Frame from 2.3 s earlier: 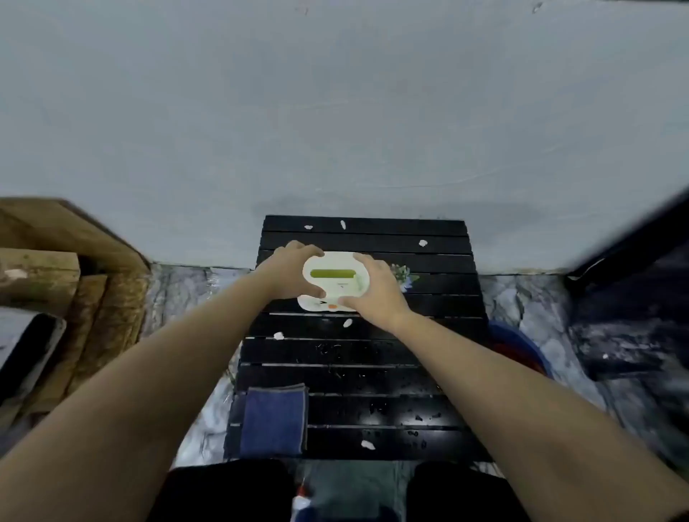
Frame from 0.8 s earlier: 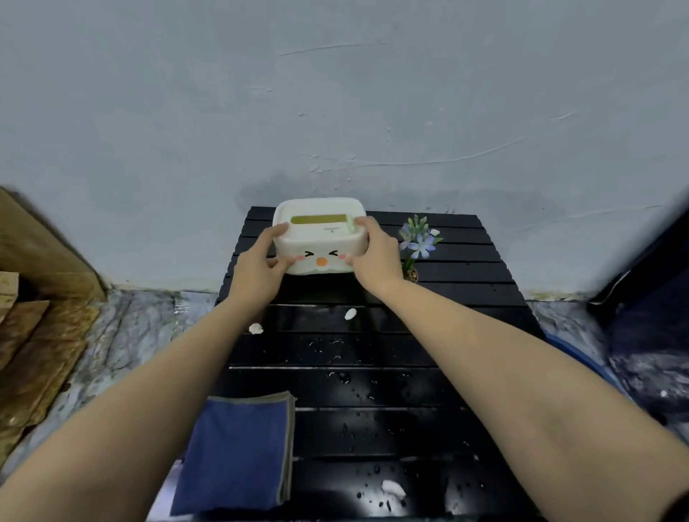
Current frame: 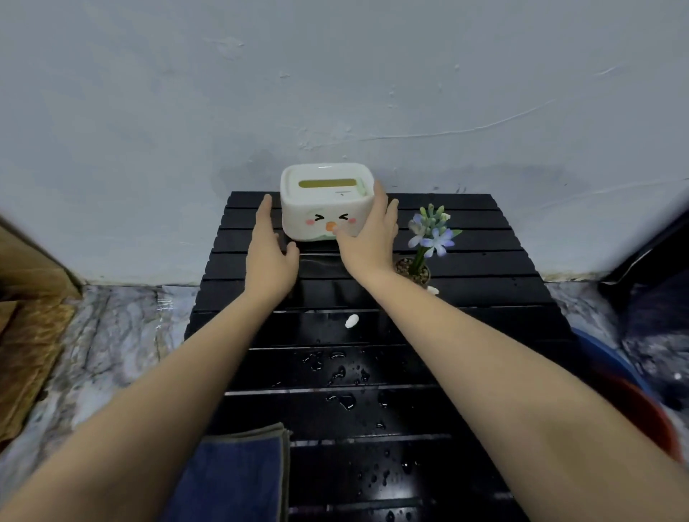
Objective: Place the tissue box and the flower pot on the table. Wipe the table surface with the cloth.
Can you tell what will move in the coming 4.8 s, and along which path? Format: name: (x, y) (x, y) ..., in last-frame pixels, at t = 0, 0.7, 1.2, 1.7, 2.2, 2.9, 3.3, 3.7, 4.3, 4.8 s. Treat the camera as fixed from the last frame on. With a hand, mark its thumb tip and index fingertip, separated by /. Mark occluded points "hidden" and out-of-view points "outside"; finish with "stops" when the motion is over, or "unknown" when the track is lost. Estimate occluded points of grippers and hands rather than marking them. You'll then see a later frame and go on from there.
small gray pot with blue flowers: (413, 267) (409, 274) (398, 219) stops
blue cloth with gray trim: (231, 479) (231, 479) (231, 479) (231, 479) (233, 466) (311, 461) (284, 429) (309, 402) (246, 366) (397, 366)
left hand: (291, 244)/(269, 198) (354, 285)/(359, 270) (352, 285)/(358, 270) (319, 301)/(315, 271) (288, 514)/(203, 479) outside/(312, 458) (305, 493)/(275, 438) (331, 450)/(296, 409) (308, 395)/(256, 354) (407, 414)/(438, 376)
right hand: (337, 227)/(372, 187) (395, 297)/(394, 265) (386, 234)/(389, 213) (379, 284)/(397, 243) (452, 510)/(456, 436) outside/(458, 456) outside/(462, 455) (480, 509)/(482, 439) (478, 488)/(485, 423) (473, 483)/(480, 420)

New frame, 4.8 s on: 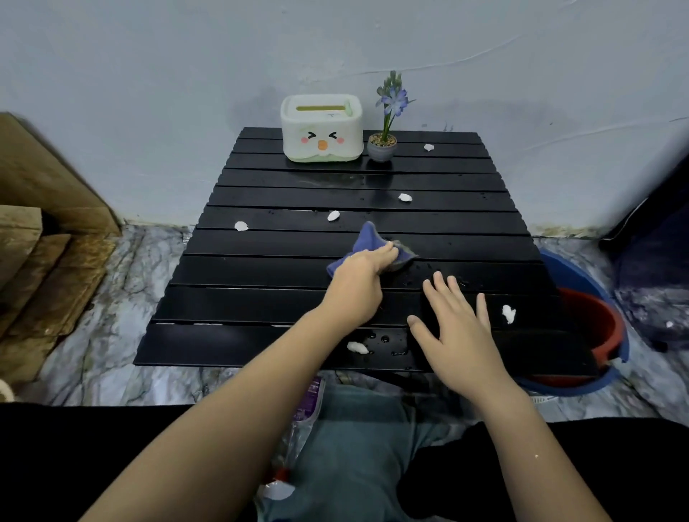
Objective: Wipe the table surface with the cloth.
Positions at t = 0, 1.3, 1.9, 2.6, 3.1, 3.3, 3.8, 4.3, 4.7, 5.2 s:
blue cloth with gray trim: (369, 252) (215, 221) (229, 197) (321, 205) (239, 177) (353, 185) (247, 195) (404, 226) (237, 246) (385, 244)
white paper scrap: (334, 215) (334, 215) (334, 215) (334, 215) (334, 215) (334, 215) (334, 215) (409, 242) stops
left hand: (368, 271)/(395, 244) (221, 237)/(219, 226) (241, 195)/(219, 187) (312, 208)/(313, 188) (243, 183)/(240, 174) (342, 190)/(349, 176) (240, 203)/(241, 191) (393, 232)/(400, 220) (234, 264)/(233, 252) (378, 258)/(380, 240)
right hand: (412, 311)/(426, 275) (386, 285)/(403, 256) (385, 284)/(401, 253) (383, 283)/(399, 252) (383, 281)/(400, 249) (382, 281)/(399, 249) (382, 282)/(399, 252) (383, 283)/(402, 253) (402, 312)/(431, 276) (468, 327)/(505, 281)

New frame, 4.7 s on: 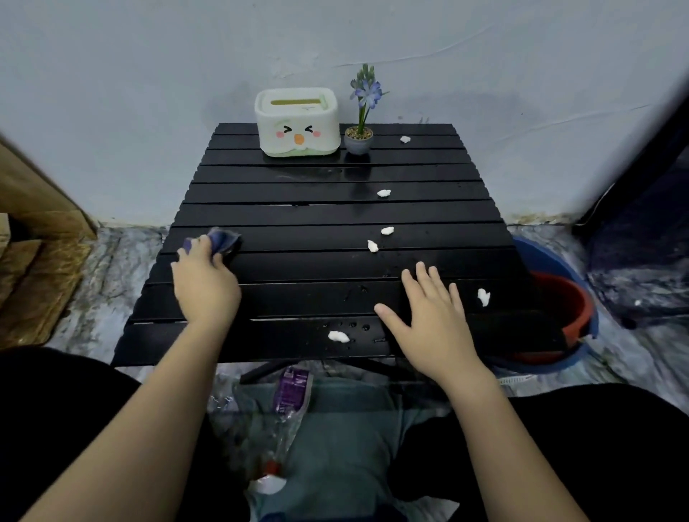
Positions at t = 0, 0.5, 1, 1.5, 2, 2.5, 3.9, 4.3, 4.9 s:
blue cloth with gray trim: (215, 243) (365, 236) (247, 286) (430, 296) (448, 240) (398, 251) (439, 244) (477, 240) (356, 179)
white paper scrap: (372, 246) (372, 246) (372, 246) (372, 246) (398, 252) (424, 257) (510, 270) stops
left hand: (212, 261)/(211, 248) (356, 248)/(358, 231) (251, 303)/(238, 271) (438, 317)/(415, 283) (438, 244)/(433, 224) (406, 269)/(390, 234) (406, 200)/(385, 169) (467, 253)/(472, 221) (365, 202)/(355, 174)
right hand: (381, 299)/(409, 264) (443, 310)/(478, 265) (491, 350)/(538, 294) (488, 350)/(535, 300) (491, 347)/(551, 293) (489, 348)/(551, 293) (489, 348)/(549, 286) stops

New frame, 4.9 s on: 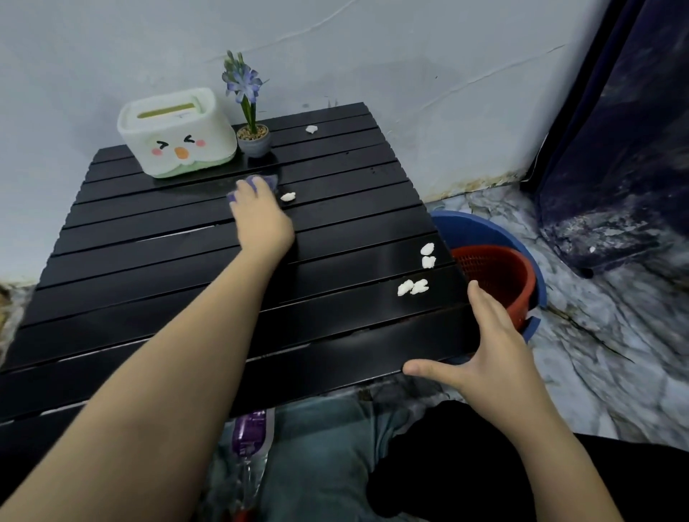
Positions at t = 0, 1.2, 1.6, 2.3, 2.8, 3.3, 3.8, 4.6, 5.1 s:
blue cloth with gray trim: (255, 187) (389, 202) (334, 301) (398, 206) (401, 232) (282, 362) (436, 312) (117, 365) (155, 294)
white paper scrap: (289, 197) (428, 219) (430, 221) (452, 230) hidden hidden hidden hidden hidden
left hand: (269, 212)/(251, 182) (392, 211)/(388, 176) (384, 327)/(353, 264) (386, 181)/(404, 214) (440, 244)/(427, 214) (297, 416)/(323, 362) (463, 355)/(479, 318) (164, 363)/(146, 328) (175, 301)/(170, 270)
right hand: (405, 373)/(469, 273) (407, 371)/(473, 274) (405, 371)/(474, 274) (405, 369)/(474, 276) (406, 368)/(473, 277) (412, 375)/(470, 281) (419, 364)/(480, 282) (297, 353)/(322, 299) (287, 334)/(318, 285)

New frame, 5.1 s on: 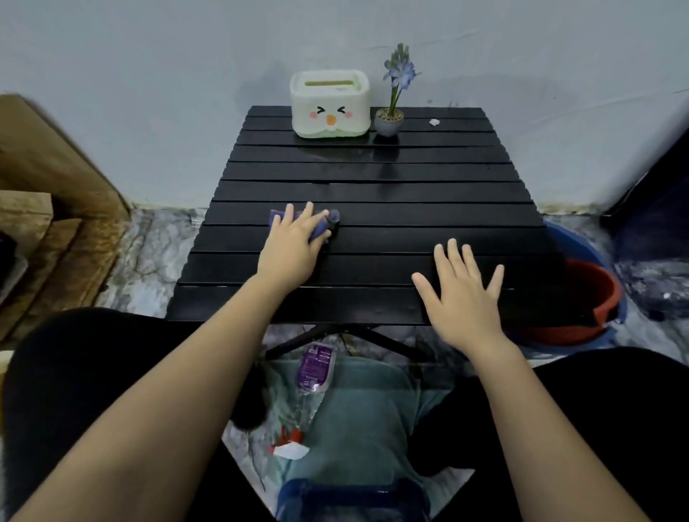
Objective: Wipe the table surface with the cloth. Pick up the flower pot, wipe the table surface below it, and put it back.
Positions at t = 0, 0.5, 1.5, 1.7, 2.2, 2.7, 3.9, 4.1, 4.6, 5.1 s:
small gray pot with blue flowers: (389, 119) (389, 119) (417, 102) (444, 95) (478, 90) (501, 97) (467, 100) (431, 111) (425, 113) (425, 113)
blue cloth with gray trim: (305, 224) (379, 215) (409, 159) (379, 119) (410, 87) (462, 140) (443, 131) (402, 112) (411, 158) (435, 174)
white paper scrap: (434, 122) (434, 122) (434, 122) (434, 122) (434, 122) (474, 151) (454, 180) stops
left hand: (326, 230)/(321, 208) (383, 215)/(377, 192) (418, 162)/(424, 156) (384, 130)/(380, 116) (412, 92)/(410, 100) (470, 128)/(462, 148) (441, 94)/(454, 105) (400, 89)/(403, 105) (415, 137)/(412, 159) (441, 173)/(436, 156)
right hand: (419, 273)/(442, 244) (403, 225)/(419, 206) (402, 105)/(405, 98) (431, 94)/(433, 87) (466, 85)/(467, 79) (490, 92)/(491, 87) (454, 102)/(455, 95) (418, 112)/(419, 106) (435, 105)/(430, 97) (487, 229)/(495, 200)

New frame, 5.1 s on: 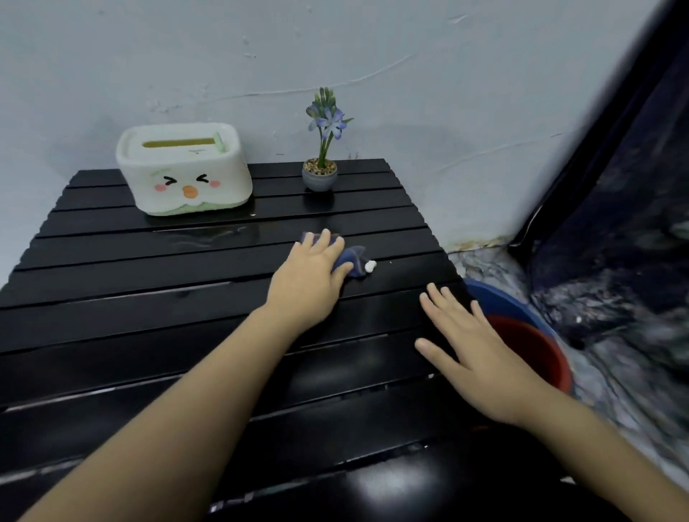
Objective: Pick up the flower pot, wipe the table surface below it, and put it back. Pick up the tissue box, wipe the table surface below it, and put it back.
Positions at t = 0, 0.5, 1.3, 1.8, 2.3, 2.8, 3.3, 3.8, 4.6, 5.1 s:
white tissue box with cartoon face: (185, 169) (185, 169) (185, 169) (185, 169) (185, 169) (185, 169) (185, 169) (185, 169) (178, 103) (189, 99)
blue cloth with gray trim: (341, 257) (387, 277) (398, 302) (176, 381) (406, 448) (189, 472) (103, 472) outside (140, 170) (260, 201)
white paper scrap: (370, 266) (481, 312) hidden hidden hidden hidden hidden hidden hidden hidden
white paper scrap: hidden hidden hidden hidden hidden hidden hidden hidden (165, 176) (290, 194)
white paper scrap: hidden hidden hidden hidden hidden hidden hidden hidden (174, 163) (249, 165)
left hand: (348, 258)/(339, 232) (402, 284)/(402, 240) (405, 314)/(407, 274) (187, 399)/(185, 347) (427, 479)/(426, 412) (217, 475)/(183, 432) (110, 493)/(95, 438) outside (148, 177)/(126, 177) (252, 192)/(261, 198)
right hand: (419, 341)/(420, 290) (474, 376)/(477, 327) (466, 381)/(481, 335) (495, 455)/(482, 340) (523, 487)/(485, 348) (418, 467)/(419, 360) (283, 441)/(298, 352) (188, 284)/(214, 235) (181, 128)/(218, 80) (191, 126)/(230, 71)

